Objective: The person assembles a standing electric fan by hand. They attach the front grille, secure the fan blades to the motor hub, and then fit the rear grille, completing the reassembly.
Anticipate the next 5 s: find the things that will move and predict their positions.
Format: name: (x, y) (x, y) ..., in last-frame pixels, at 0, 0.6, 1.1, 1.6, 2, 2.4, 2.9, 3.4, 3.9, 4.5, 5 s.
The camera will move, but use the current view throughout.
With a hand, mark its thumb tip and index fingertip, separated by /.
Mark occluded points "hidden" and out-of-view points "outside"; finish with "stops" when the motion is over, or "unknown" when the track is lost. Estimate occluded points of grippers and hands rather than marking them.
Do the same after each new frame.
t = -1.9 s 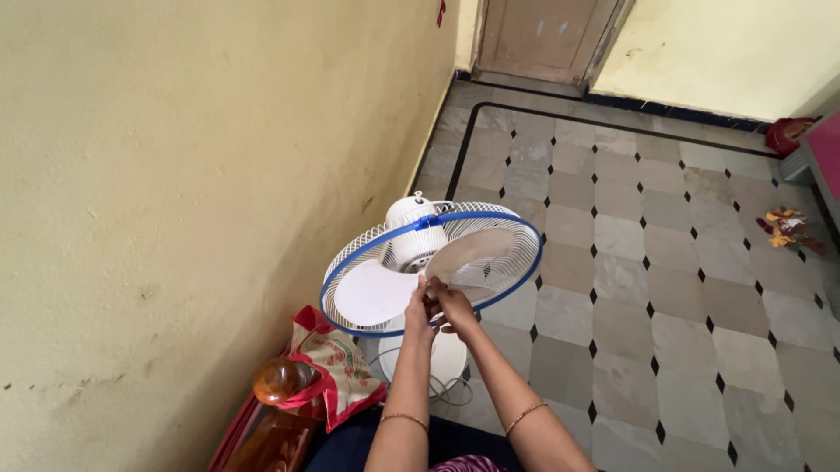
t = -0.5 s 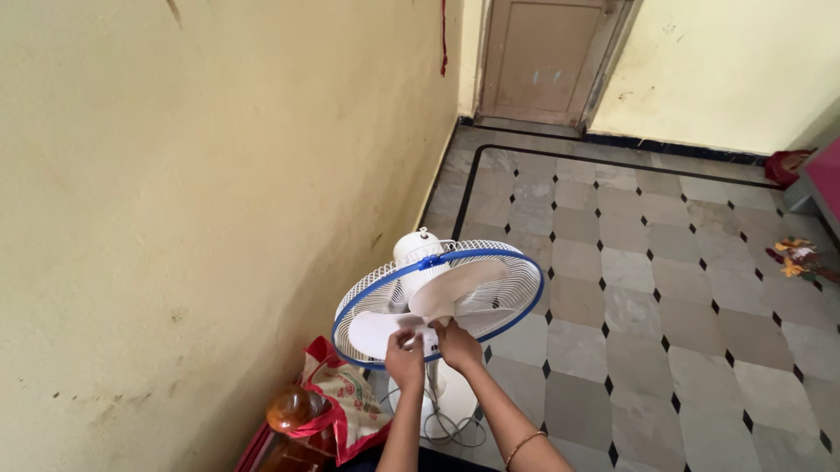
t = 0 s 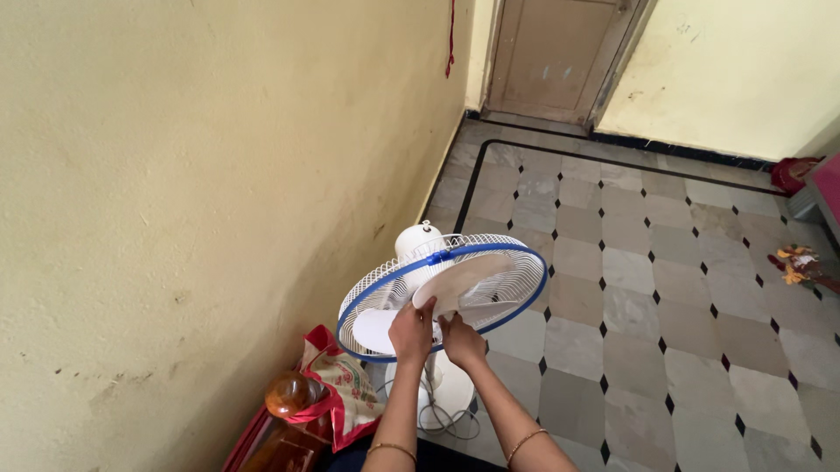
white three-blade fan rotor: (436, 313) (441, 308) (441, 315) (449, 305) (446, 306) (443, 310) (440, 305) (445, 306) (438, 304) (440, 304) (448, 300)
left hand: (431, 299)/(424, 309) (427, 303)/(410, 280) (463, 316)/(463, 298) (407, 325)/(395, 299) (388, 353)/(359, 344) (384, 368)/(360, 363) (427, 314)/(425, 297) (436, 308)/(433, 306) (431, 311)/(429, 305) (428, 315)/(426, 305) (433, 311)/(430, 308)
right hand: (441, 317)/(453, 321) (444, 318)/(459, 316) (437, 329)/(443, 305) (447, 322)/(466, 318) (450, 325)/(466, 318) (453, 317)/(456, 326) (456, 307)/(447, 329) (454, 307)/(452, 329) (430, 284)/(425, 289) (421, 288)/(421, 285) (479, 288)/(482, 304)

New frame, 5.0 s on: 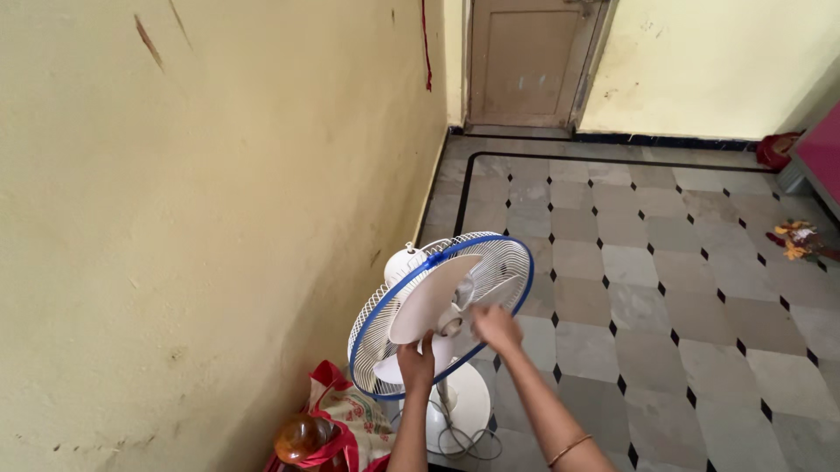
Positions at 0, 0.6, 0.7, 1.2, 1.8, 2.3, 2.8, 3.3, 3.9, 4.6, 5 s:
white three-blade fan rotor: (444, 319) (440, 320) (441, 320) (433, 322) (440, 316) (441, 310) (443, 311) (444, 316) (436, 327) (430, 330) (428, 326)
left hand: (430, 331)/(427, 329) (429, 342)/(421, 334) (428, 343)/(415, 334) (441, 400)/(442, 400) (433, 311)/(415, 289) (412, 316)/(401, 292) (437, 281)/(431, 272) (431, 281)/(425, 275) (464, 326)/(451, 300) (460, 336)/(461, 337) (454, 324)/(457, 305)
right hand: (473, 303)/(479, 318) (447, 304)/(435, 337) (443, 305)/(435, 338) (424, 318)/(439, 327) (429, 311)/(481, 303) (435, 330)/(467, 306) (439, 332)/(465, 309) (443, 337)/(464, 309) (443, 341)/(449, 337) (487, 317)/(490, 311) (421, 339)/(442, 314)

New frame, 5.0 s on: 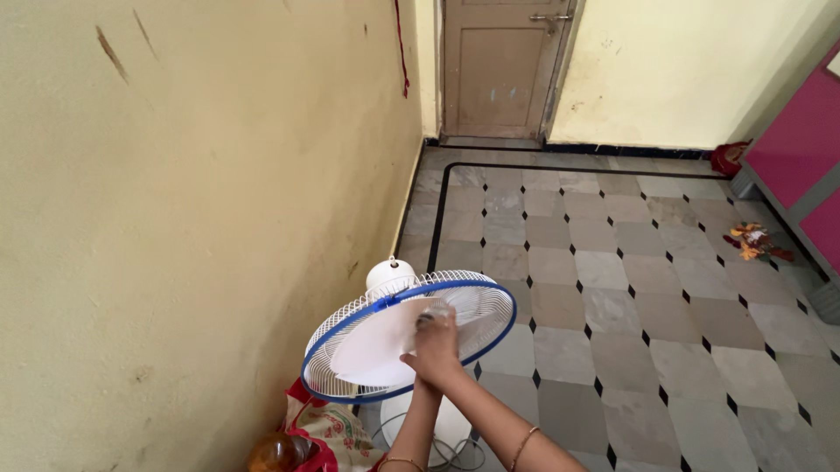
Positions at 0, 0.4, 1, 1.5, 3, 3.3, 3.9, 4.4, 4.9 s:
white three-blade fan rotor: (409, 341) (408, 343) (404, 350) (400, 348) (403, 352) (401, 352) (401, 362) (409, 359) (404, 368)
left hand: (435, 337)/(438, 318) (452, 369)/(451, 361) (373, 362)/(360, 362) (351, 343)/(324, 323) (402, 313)/(406, 295) (420, 309)/(428, 292) (453, 327)/(458, 315) (409, 331)/(416, 317) (422, 337)/(432, 325)
right hand: (402, 355)/(423, 329) (397, 353)/(423, 330) (397, 359)/(422, 335) (402, 351)/(417, 344) (421, 331)/(425, 307) (434, 306)/(434, 296) (467, 323)/(468, 315) (490, 331)/(493, 324) (441, 340)/(436, 319)

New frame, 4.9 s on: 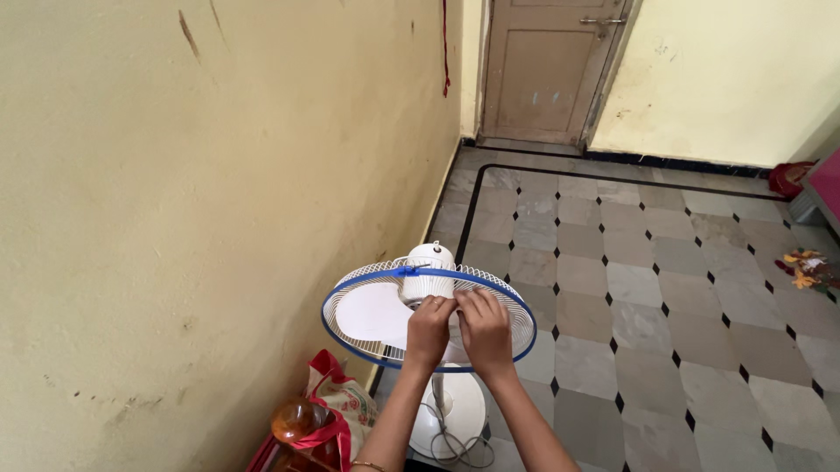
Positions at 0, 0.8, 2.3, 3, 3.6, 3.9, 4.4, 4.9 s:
white pedestal fan: (429, 304) (429, 301) (424, 308) (425, 309) (433, 319) (435, 320) (442, 312) (442, 299)
white three-blade fan rotor: (428, 326) (423, 296) stops
blue grille rim ring: (429, 321) (435, 316) (410, 318) (401, 316) (404, 312) (409, 311) (406, 300) (410, 281)
left hand: (446, 311)/(457, 300) (371, 295)/(377, 289) (434, 279)/(373, 236) (426, 292)/(383, 231) (411, 312)/(401, 229) (418, 310)/(387, 234) (422, 291)/(400, 263) (423, 283)/(409, 239)
right hand: (464, 314)/(461, 293) (522, 233)/(497, 245) (459, 306)/(435, 257) (455, 328)/(438, 268) (454, 362)/(483, 299) (453, 360)/(484, 296) (488, 335)/(496, 301) (472, 340)/(495, 292)

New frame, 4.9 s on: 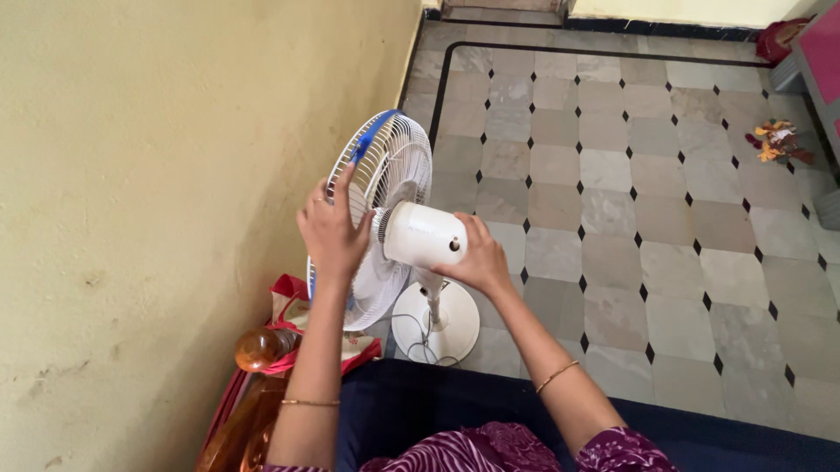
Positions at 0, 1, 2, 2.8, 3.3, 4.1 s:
white pedestal fan: (396, 232) (374, 232) (378, 236) (380, 236) (379, 237) (371, 241)
blue grille rim ring: (356, 216) (339, 210) (337, 216) (347, 211) (363, 222) (352, 229)
left hand: (373, 216)/(347, 167) (333, 188)/(313, 152) (318, 187)/(310, 172) (329, 171)/(337, 153) (320, 189)/(306, 190) (327, 166)/(319, 174)
right hand: (434, 270)/(457, 216) (397, 280)/(440, 237) (399, 284)/(441, 238) (401, 284)/(443, 238) (401, 284)/(442, 239) (436, 261)/(439, 223)

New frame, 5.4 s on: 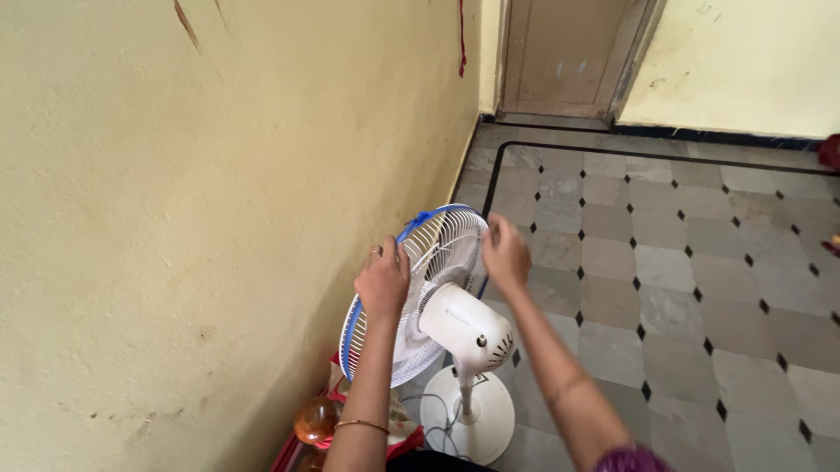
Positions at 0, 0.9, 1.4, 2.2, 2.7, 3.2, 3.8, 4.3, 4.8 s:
blue grille rim ring: (415, 294) (415, 296) (419, 291) (420, 293) (423, 289) (416, 290) (404, 292) (403, 293) (398, 297)
left hand: (399, 244)/(390, 241) (400, 247)/(389, 245) (410, 222)/(395, 230) (418, 221)/(403, 227) (410, 233)/(392, 241) (401, 251)/(391, 250) (395, 254)/(384, 251) (392, 255)/(382, 250) (371, 310)/(355, 299)
right hand: (482, 236)/(487, 223) (472, 351)/(479, 317) (471, 352)/(478, 318) (475, 358)/(481, 320) (477, 357)/(482, 320) (477, 301)/(478, 273) (448, 204)/(442, 186) (420, 225)/(424, 199) (389, 246)/(407, 213)

